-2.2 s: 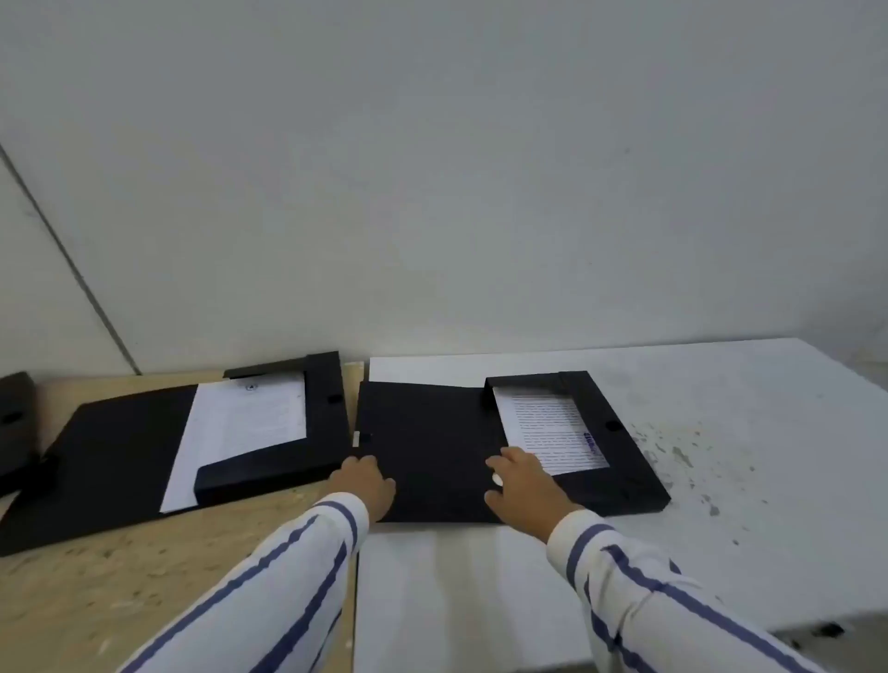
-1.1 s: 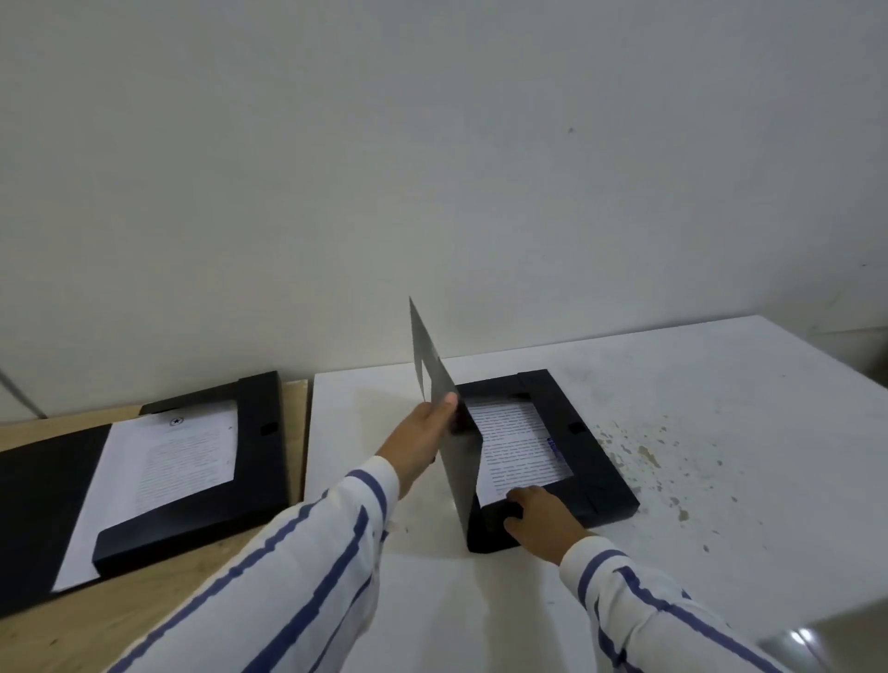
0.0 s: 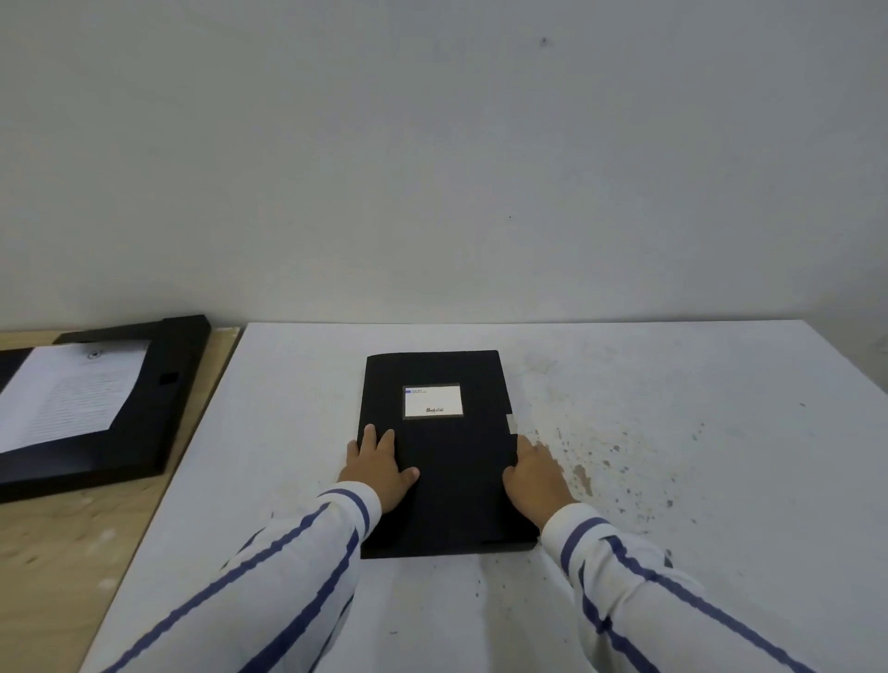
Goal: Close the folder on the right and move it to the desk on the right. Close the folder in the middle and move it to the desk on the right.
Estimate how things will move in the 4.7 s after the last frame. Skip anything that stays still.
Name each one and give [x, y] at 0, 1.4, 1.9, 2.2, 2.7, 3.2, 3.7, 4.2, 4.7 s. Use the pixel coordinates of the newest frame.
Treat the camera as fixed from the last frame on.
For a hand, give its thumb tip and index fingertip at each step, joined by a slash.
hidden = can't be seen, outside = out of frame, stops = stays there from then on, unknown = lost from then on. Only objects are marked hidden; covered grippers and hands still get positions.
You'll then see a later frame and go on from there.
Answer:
black box folder: [441, 451] [528, 407] [517, 401] [526, 370] stops
black box folder: [90, 405] [90, 405] [90, 405] [90, 405] [90, 405] [90, 405] [90, 405] [90, 405] [135, 422]
left hand: [417, 467]/[389, 428] [514, 400]/[469, 373] [509, 397]/[468, 369] [475, 403]/[439, 377] [352, 420]/[322, 397] [124, 447]/[103, 419] outside outside outside
right hand: [513, 461]/[513, 447] [593, 404]/[597, 387] [578, 396]/[592, 374] [509, 409]/[515, 378] [373, 424]/[376, 390] [147, 454]/[162, 415] [2, 487]/[22, 446] outside outside

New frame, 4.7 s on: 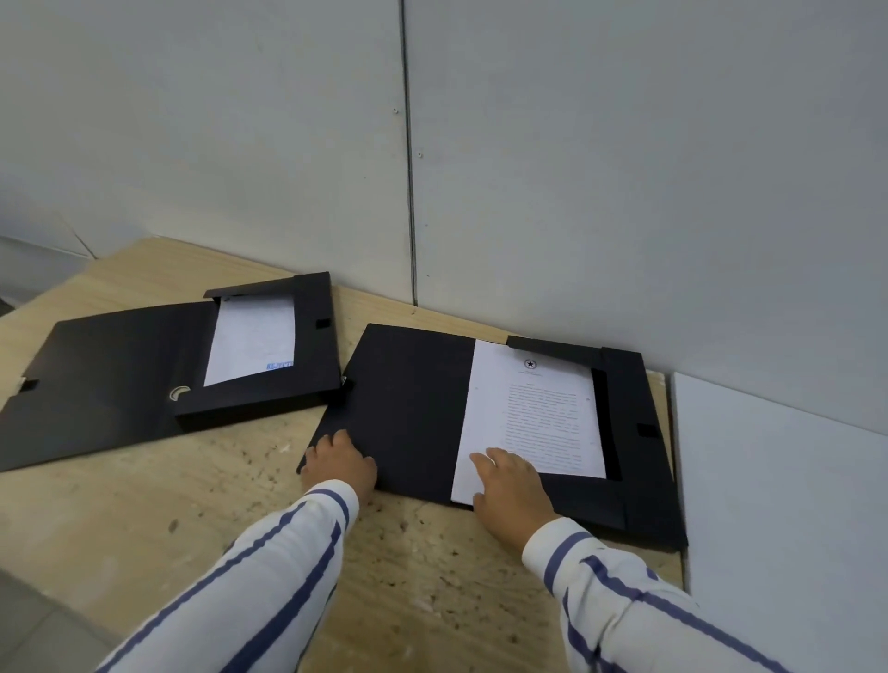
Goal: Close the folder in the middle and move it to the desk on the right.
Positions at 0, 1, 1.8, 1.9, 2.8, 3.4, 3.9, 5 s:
black box folder: [506, 427] [521, 434] [567, 438] [567, 441] [587, 440] [582, 444] [583, 447] [887, 535]
left hand: [367, 455]/[342, 434] [327, 418]/[327, 429] [523, 337]/[506, 342] [552, 342]/[533, 339] [565, 434]/[539, 399] [563, 441]/[528, 401] [544, 441]/[508, 418] [816, 512]/[766, 480]
right hand: [478, 486]/[474, 451] [494, 493]/[487, 471] [522, 398]/[523, 381] [540, 382]/[538, 365] [682, 454]/[675, 421] [652, 450]/[672, 436] [658, 466]/[660, 463] outside

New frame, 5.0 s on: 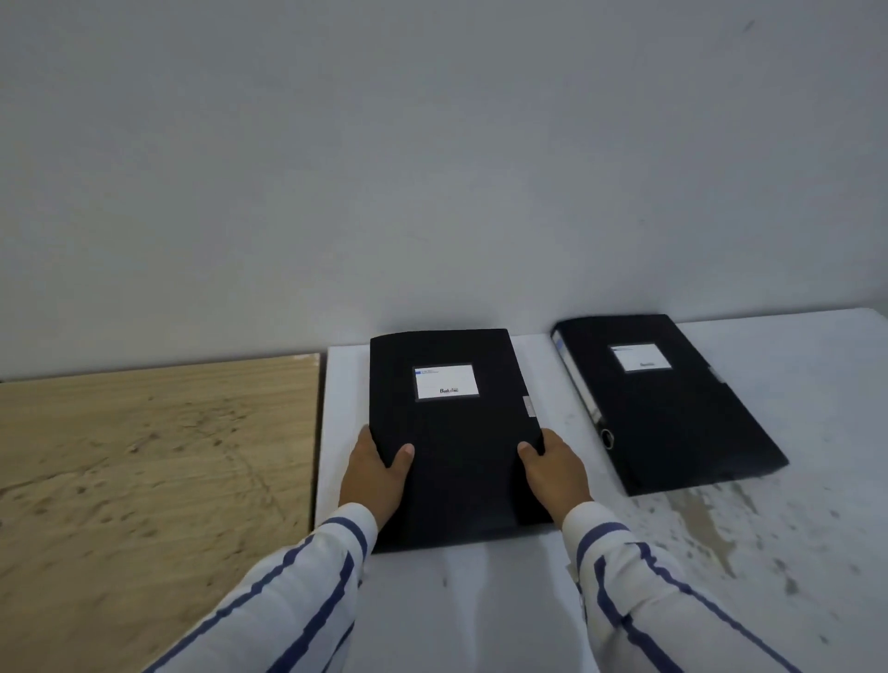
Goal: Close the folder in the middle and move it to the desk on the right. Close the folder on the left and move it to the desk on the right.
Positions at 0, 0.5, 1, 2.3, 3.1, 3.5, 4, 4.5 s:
black box folder: [455, 437] [519, 413] [521, 414] [471, 437] [471, 437] hidden hidden hidden
left hand: [409, 442]/[383, 427] [468, 424]/[430, 404] [470, 428]/[428, 407] [194, 489]/[169, 460] outside outside outside outside
right hand: [525, 441]/[526, 443] [571, 425]/[582, 408] [570, 426]/[581, 408] [209, 494]/[225, 454] outside outside outside outside

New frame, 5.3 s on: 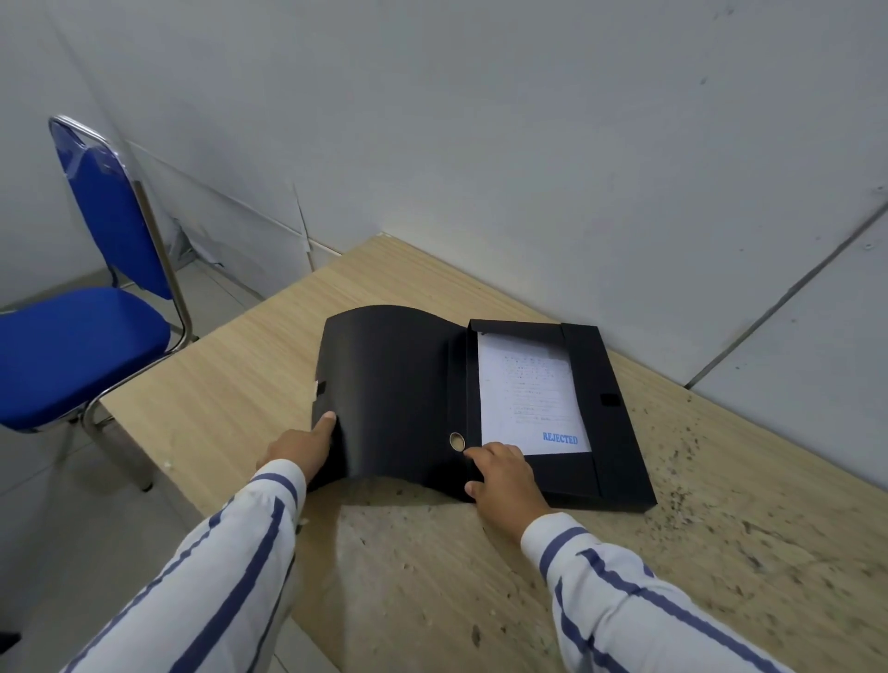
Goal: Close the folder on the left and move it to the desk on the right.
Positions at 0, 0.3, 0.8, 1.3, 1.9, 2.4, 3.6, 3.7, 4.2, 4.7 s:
black box folder: [479, 409] [486, 404] [544, 410] [554, 397] [539, 423] [545, 428] outside outside outside outside
left hand: [331, 411]/[312, 453] [351, 397]/[346, 421] [511, 321]/[498, 327] [584, 432]/[560, 396] [532, 435]/[492, 389] [521, 438]/[498, 416] outside outside outside outside
right hand: [465, 474]/[465, 444] [471, 475]/[470, 445] [522, 428]/[518, 412] [658, 416]/[654, 376] [613, 453]/[633, 431] [638, 478]/[641, 460] outside outside outside outside

